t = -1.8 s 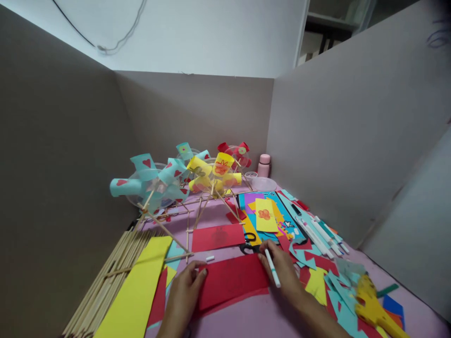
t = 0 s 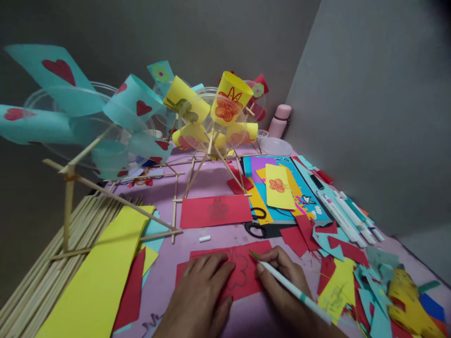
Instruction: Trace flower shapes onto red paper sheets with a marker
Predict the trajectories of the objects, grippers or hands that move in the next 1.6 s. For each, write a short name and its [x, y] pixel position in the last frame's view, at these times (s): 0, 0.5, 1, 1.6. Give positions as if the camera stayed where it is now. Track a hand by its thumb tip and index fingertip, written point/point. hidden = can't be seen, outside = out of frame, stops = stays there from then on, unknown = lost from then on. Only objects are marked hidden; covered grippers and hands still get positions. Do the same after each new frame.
white marker with green band: [290, 287] [286, 290] [285, 291] [287, 310]
right hand: [258, 267]/[259, 270] [259, 283]/[260, 286] [257, 281]/[260, 287] [253, 296]/[259, 307]

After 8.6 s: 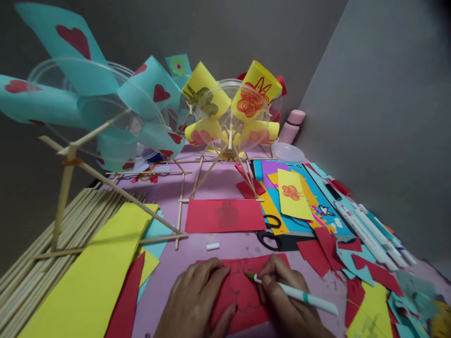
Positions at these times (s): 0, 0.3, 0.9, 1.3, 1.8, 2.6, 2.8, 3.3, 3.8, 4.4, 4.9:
white marker with green band: [292, 292] [294, 293] [291, 292] [288, 291] [286, 292] [283, 297] stops
right hand: [260, 276]/[264, 291] [261, 279]/[264, 291] [260, 277]/[263, 289] [259, 278]/[263, 290] [256, 278]/[260, 289] [255, 281]/[254, 292] [253, 283]/[254, 293] [250, 287]/[250, 294] [248, 290]/[248, 297] [248, 291]/[251, 301] [253, 291]/[253, 303]

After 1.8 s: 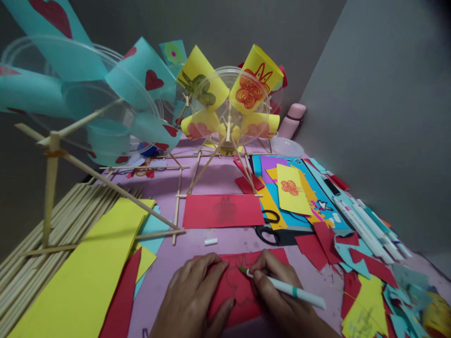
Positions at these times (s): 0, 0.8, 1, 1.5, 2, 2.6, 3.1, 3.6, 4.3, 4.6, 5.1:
white marker with green band: [283, 286] [280, 291] [279, 292] [277, 293] [276, 294] [276, 296] [277, 293] [279, 290] [282, 286] [290, 282] [291, 284]
right hand: [253, 273]/[257, 283] [252, 276]/[251, 286] [251, 278]/[252, 287] [248, 282]/[248, 288] [246, 285]/[245, 291] [246, 286]/[248, 296] [251, 286]/[250, 297] [253, 287]/[252, 295] [259, 282]/[257, 293] [261, 271]/[263, 286] [261, 270]/[263, 285]

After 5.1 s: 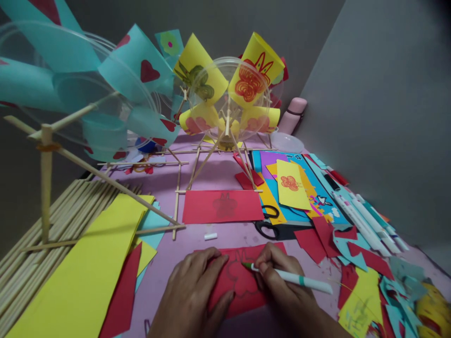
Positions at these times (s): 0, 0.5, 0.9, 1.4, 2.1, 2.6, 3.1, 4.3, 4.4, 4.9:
white marker with green band: [289, 277] [284, 278] [281, 279] [277, 281] [275, 283] [276, 282] [280, 279] [288, 276] [287, 275] [283, 278]
right hand: [259, 264]/[261, 278] [256, 265]/[257, 278] [253, 268]/[253, 277] [250, 271]/[249, 281] [250, 277]/[248, 286] [251, 277]/[250, 286] [257, 275]/[256, 283] [258, 263]/[261, 277] [259, 264]/[261, 278] [255, 267]/[256, 278]

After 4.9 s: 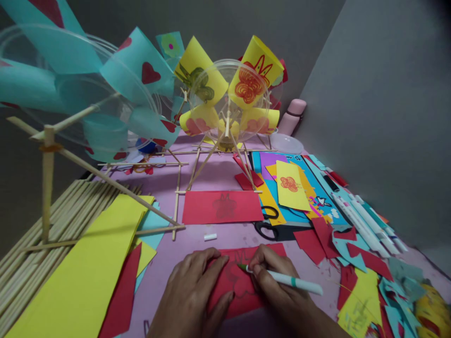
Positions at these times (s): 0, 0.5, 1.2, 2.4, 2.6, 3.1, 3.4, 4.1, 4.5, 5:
white marker with green band: [282, 278] [278, 280] [276, 281] [281, 276] [282, 275] [284, 275] [289, 268] [312, 293] [300, 301] [287, 299]
right hand: [255, 267]/[255, 278] [252, 269]/[250, 279] [251, 274]/[250, 282] [260, 272]/[256, 282] [261, 273]/[258, 282] [262, 272]/[260, 282] [261, 267]/[262, 269] [282, 273]/[284, 273] [268, 280]/[271, 284] [261, 281]/[261, 285]

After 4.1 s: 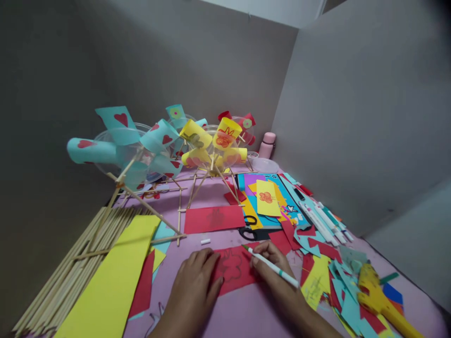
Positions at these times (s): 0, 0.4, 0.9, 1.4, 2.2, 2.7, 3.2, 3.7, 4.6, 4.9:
white marker with green band: [272, 266] [266, 273] [260, 277] [259, 279] [260, 277] [265, 277] [261, 281] [261, 281] [266, 280] [269, 280]
left hand: [218, 275]/[220, 256] [217, 274]/[228, 254] stops
right hand: [252, 255]/[256, 257] [245, 263]/[247, 265] [243, 268]/[243, 271] [243, 269]/[241, 272] [247, 266]/[243, 268] [247, 265]/[246, 268] [245, 270]/[241, 274] [247, 270]/[241, 273] [251, 268]/[250, 269] [253, 268]/[252, 270]

